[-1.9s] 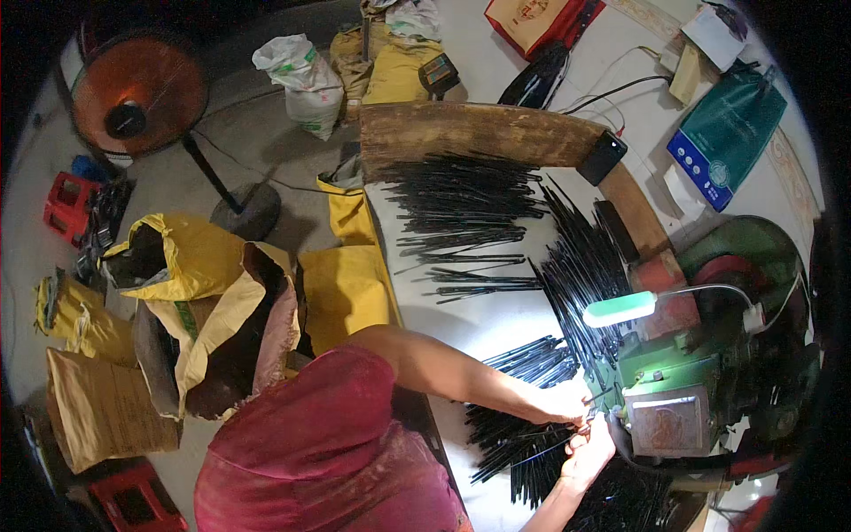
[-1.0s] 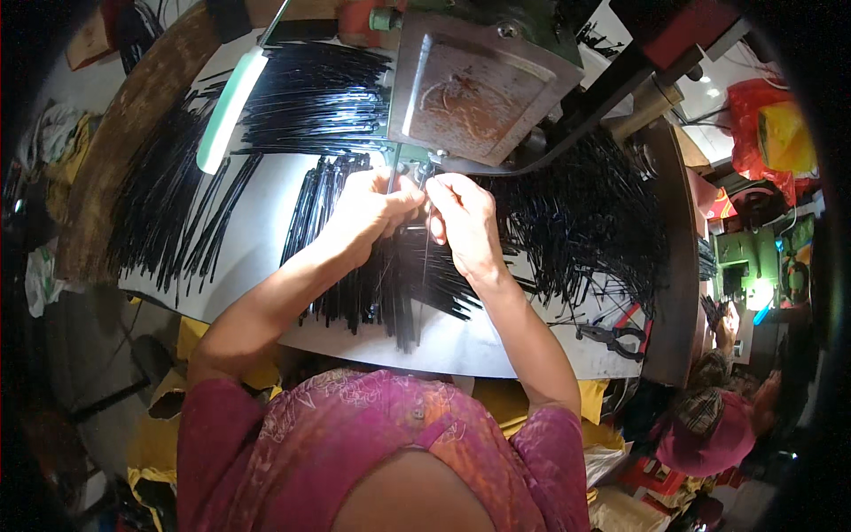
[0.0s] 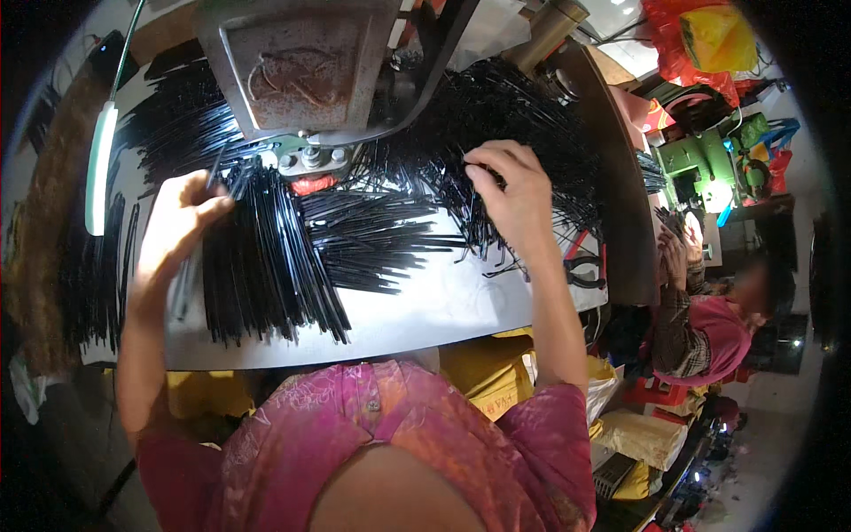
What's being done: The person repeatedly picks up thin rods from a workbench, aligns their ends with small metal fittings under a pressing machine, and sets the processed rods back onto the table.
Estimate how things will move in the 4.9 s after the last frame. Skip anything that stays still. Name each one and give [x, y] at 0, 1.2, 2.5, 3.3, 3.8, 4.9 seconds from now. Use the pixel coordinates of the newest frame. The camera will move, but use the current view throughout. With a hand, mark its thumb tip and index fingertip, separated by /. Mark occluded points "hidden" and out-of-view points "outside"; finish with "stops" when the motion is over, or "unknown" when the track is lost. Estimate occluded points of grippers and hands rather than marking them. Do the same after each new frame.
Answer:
short black metal rod: hidden [343, 260] [293, 170] [290, 170] [297, 166] [336, 193]
left hand: [227, 203]/[219, 207] [327, 240]/[331, 238] [289, 178]/[294, 166] [287, 187]/[294, 170] [293, 174]/[298, 165] [331, 208]/[336, 196]
right hand: [476, 168]/[475, 155] [457, 173]/[471, 171] [348, 179]/[349, 182] [337, 167]/[329, 171] [333, 167]/[327, 173] [327, 163]/[319, 175]

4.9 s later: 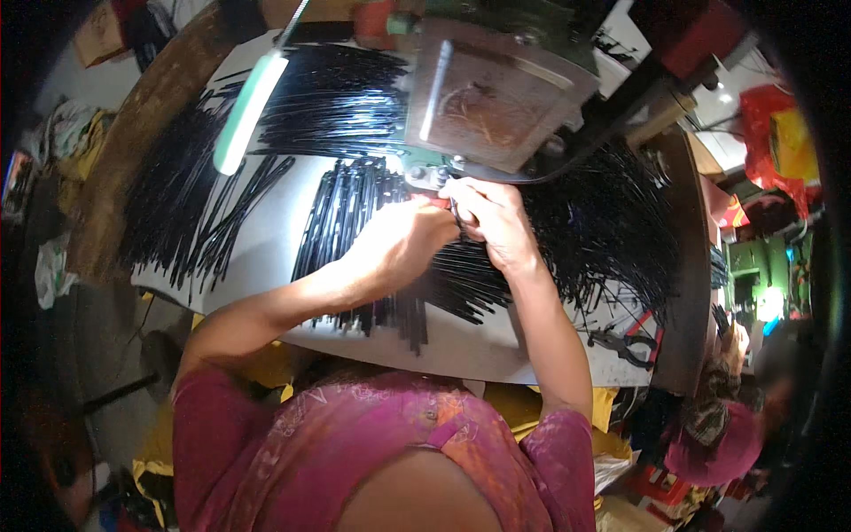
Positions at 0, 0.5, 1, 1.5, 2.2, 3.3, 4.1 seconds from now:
short black metal rod: [456, 217] [474, 212] [493, 230] [496, 192] [491, 185] hidden hidden
black channel rib: hidden hidden [302, 230] [387, 197] [390, 197] [409, 232] [429, 201]
left hand: [449, 229]/[455, 220] [321, 196]/[309, 200] [320, 194]/[309, 203] [408, 185]/[412, 169] [416, 191]/[421, 177] [404, 244]/[400, 253] [421, 221]/[429, 223]
right hand: [455, 186]/[443, 195] [488, 185]/[474, 189] [490, 213]/[483, 225] [490, 183]/[484, 181] [476, 181]/[475, 170] [417, 205]/[420, 210] [494, 187]/[480, 184]

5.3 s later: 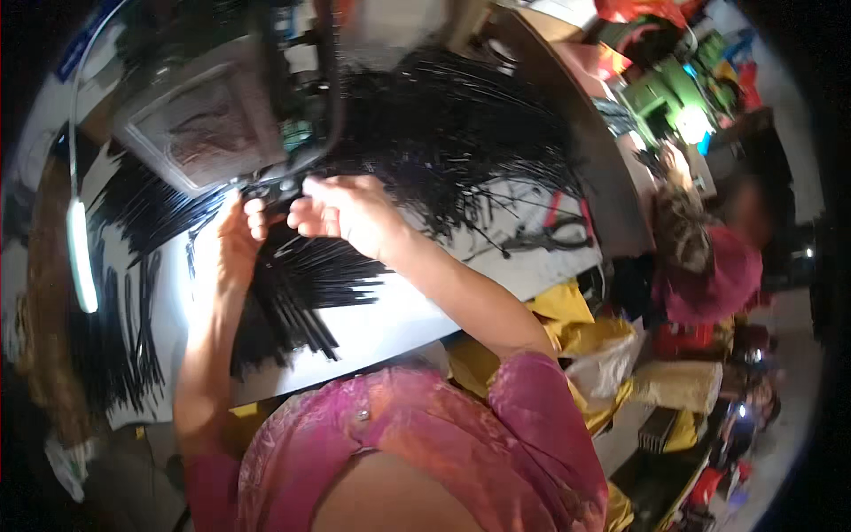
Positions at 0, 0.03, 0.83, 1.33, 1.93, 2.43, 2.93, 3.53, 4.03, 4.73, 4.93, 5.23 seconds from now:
black channel rib: [266, 202] [272, 204] [251, 265] [248, 268] [254, 270] [260, 267] [259, 264] [259, 260] [262, 264] [246, 273] [182, 314] [139, 344]
thin black wire rod: hidden hidden hidden [365, 247] [353, 248] [346, 251] [325, 263] [311, 268] [308, 271] [275, 271] [190, 319] hidden
left hand: [234, 195]/[247, 194] [232, 194]/[244, 194] [256, 223]/[261, 228] [255, 226]/[258, 205] [256, 226]/[263, 189] [265, 228]/[263, 189] [263, 217]/[254, 218] [267, 213]/[254, 210] [267, 214]/[254, 211] [256, 217]/[242, 218] [194, 270]/[184, 268] [142, 328]/[133, 323]
right hand: [316, 183]/[308, 196] [317, 190]/[311, 204] [459, 159]/[458, 151] [292, 199]/[291, 190] [280, 188]/[277, 195] [275, 190]/[273, 198] [278, 199]/[278, 208] [271, 197]/[276, 215] [270, 198]/[272, 212] [276, 199]/[279, 210] [321, 189]/[321, 197] [350, 186]/[352, 190]

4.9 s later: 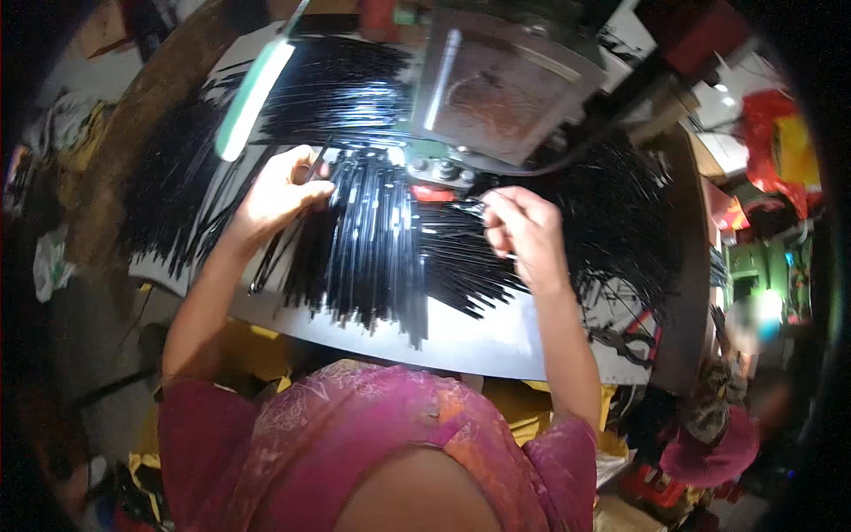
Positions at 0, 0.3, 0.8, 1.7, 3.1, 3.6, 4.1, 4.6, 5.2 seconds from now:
black channel rib: [290, 219] [212, 216] hidden hidden hidden hidden hidden hidden hidden
left hand: [329, 189]/[319, 181] [225, 204]/[218, 194] [407, 226]/[407, 225] [446, 228]/[457, 223] [531, 219]/[533, 220] [561, 248]/[540, 239] [558, 246]/[539, 241] [525, 229]/[533, 219] [498, 220]/[498, 216]
right hand: [493, 198]/[487, 203] [510, 209]/[508, 212] [546, 218]/[547, 212] [529, 254]/[531, 245] [586, 328]/[589, 337] [586, 326]/[588, 335] [588, 324]/[589, 331] stops

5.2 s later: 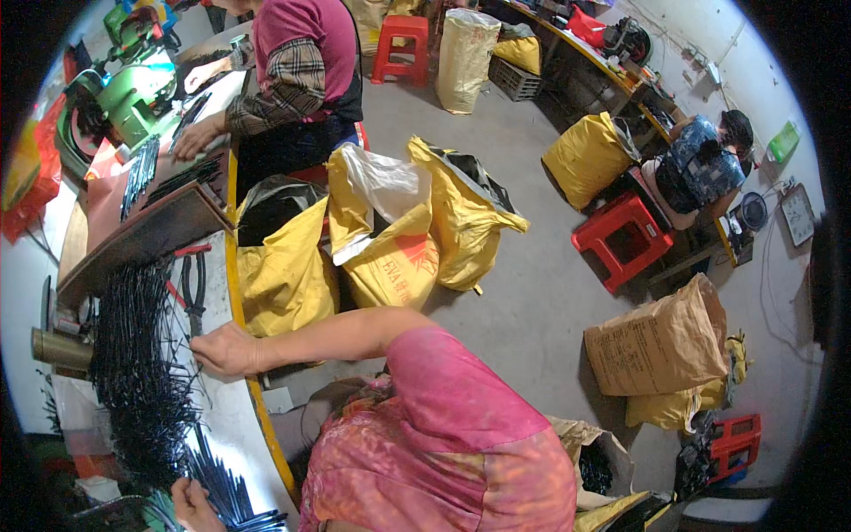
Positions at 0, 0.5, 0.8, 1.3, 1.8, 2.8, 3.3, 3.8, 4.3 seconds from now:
short black metal rod: hidden hidden hidden hidden outside [207, 530] [204, 528] [201, 523] [198, 500]
thin black link wire: [197, 370] [198, 369] [194, 376] [191, 443] [195, 502] [189, 515] [187, 519] hidden hidden
left hand: [189, 482]/[189, 479] [192, 478]/[192, 479] [191, 479]/[194, 481] [192, 490]/[193, 484] outside [207, 529]/[206, 524] [209, 531]/[208, 527] [214, 528]/[206, 525] outside
right hand: [198, 359]/[204, 350] [199, 360]/[202, 351] [201, 368]/[200, 359] [183, 430]/[182, 421] [199, 506]/[201, 504] [190, 515]/[194, 514] [188, 517]/[195, 516] [191, 519]/[200, 517] [180, 496]/[187, 495]

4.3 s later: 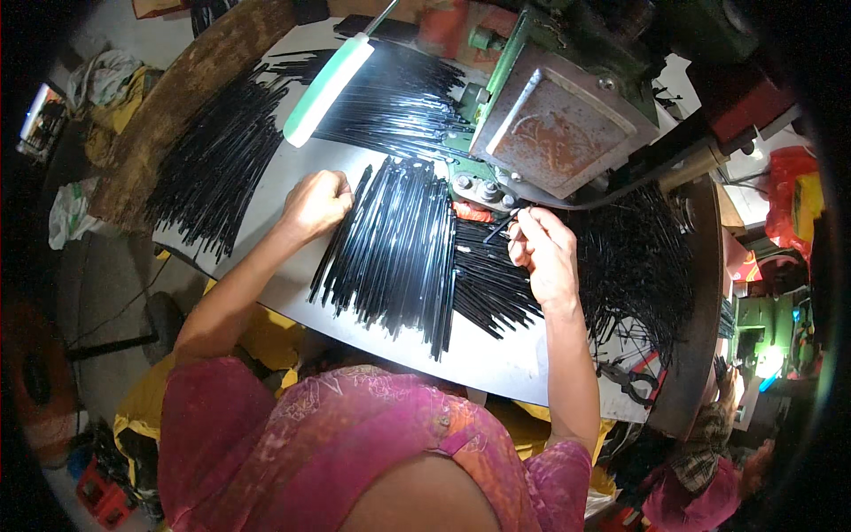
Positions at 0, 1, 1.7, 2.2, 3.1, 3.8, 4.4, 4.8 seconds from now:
short black metal rod: [503, 227] [533, 208] [531, 205] [534, 208] hidden hidden hidden hidden
black channel rib: [343, 226] [434, 201] [433, 200] [426, 201] [474, 232] [487, 190] stops
left hand: [348, 194]/[342, 197] [452, 196]/[462, 182] [455, 195]/[464, 183] [439, 196]/[463, 179] [457, 252]/[448, 252] [468, 167]/[467, 178] [461, 161]/[465, 177] [461, 165]/[465, 182]
right hand: [524, 212]/[516, 218] [529, 204]/[519, 197] [520, 203]/[516, 192] [529, 202]/[522, 190] [493, 217]/[482, 217] [540, 202]/[528, 193] [535, 204]/[521, 194] [535, 204]/[522, 195]

